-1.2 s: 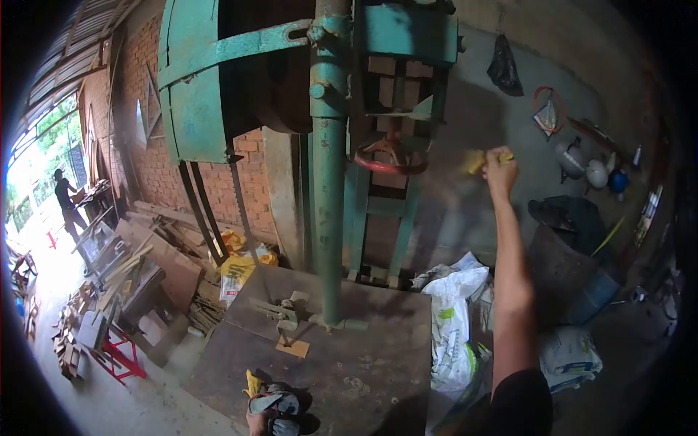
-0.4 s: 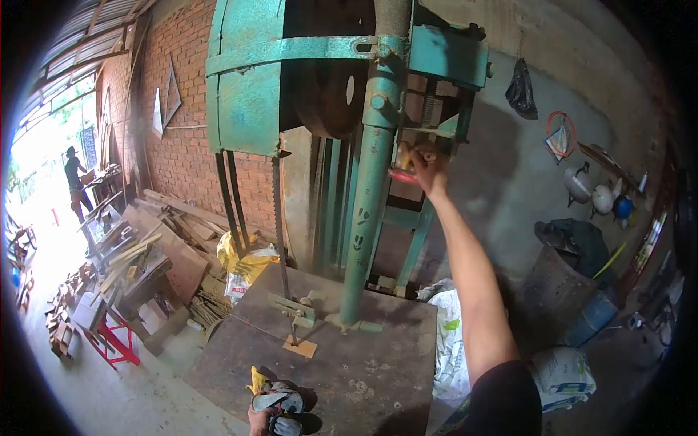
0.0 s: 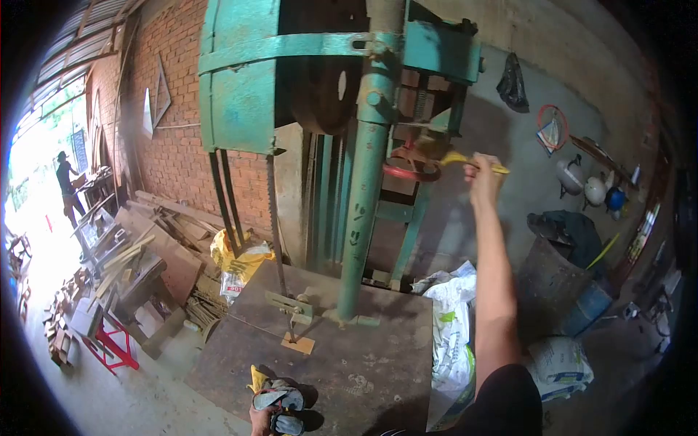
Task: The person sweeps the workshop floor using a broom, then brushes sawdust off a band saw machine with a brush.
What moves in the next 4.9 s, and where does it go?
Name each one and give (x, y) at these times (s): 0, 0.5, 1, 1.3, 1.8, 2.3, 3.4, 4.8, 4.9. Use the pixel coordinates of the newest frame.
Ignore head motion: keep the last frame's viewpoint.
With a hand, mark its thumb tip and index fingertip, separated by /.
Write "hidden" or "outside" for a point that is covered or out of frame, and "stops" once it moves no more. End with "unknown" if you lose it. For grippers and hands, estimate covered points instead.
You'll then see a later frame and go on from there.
yellow-handled paintbrush: (456, 158) (458, 163) (472, 157) (461, 167) (420, 195) (445, 192) (404, 177) (411, 248) (401, 233)
left hand: (273, 406)/(269, 393) (277, 402)/(274, 391) (286, 409)/(284, 394) (289, 410)/(287, 393) (288, 407)/(284, 391) (286, 405)/(282, 390) (286, 410)/(281, 396) (281, 413)/(276, 399) (281, 413)/(276, 400)
right hand: (477, 157)/(479, 160) (481, 167)/(483, 170) (483, 152)/(483, 156) (472, 162)/(473, 164) (438, 196)/(431, 197) (461, 208)/(455, 204) (429, 203)/(420, 199) (429, 251)/(425, 253) (430, 242)/(424, 243)

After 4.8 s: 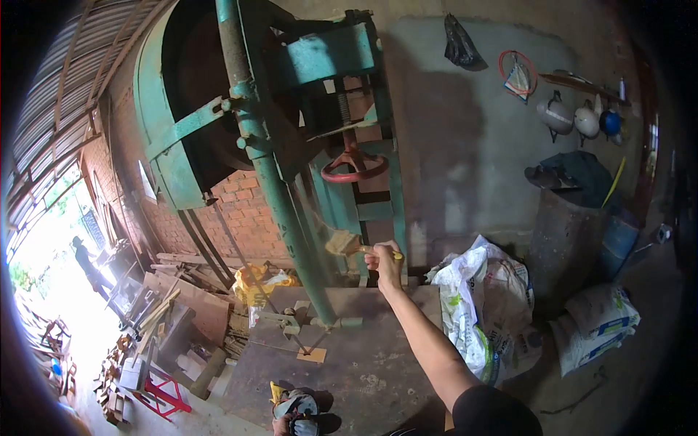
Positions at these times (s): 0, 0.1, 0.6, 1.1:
yellow-handled paintbrush: (357, 246) (336, 235) (351, 196) (335, 202)
right hand: (375, 244)/(374, 247) (367, 237)/(363, 239) (382, 219)/(375, 218) (373, 212)/(363, 215)

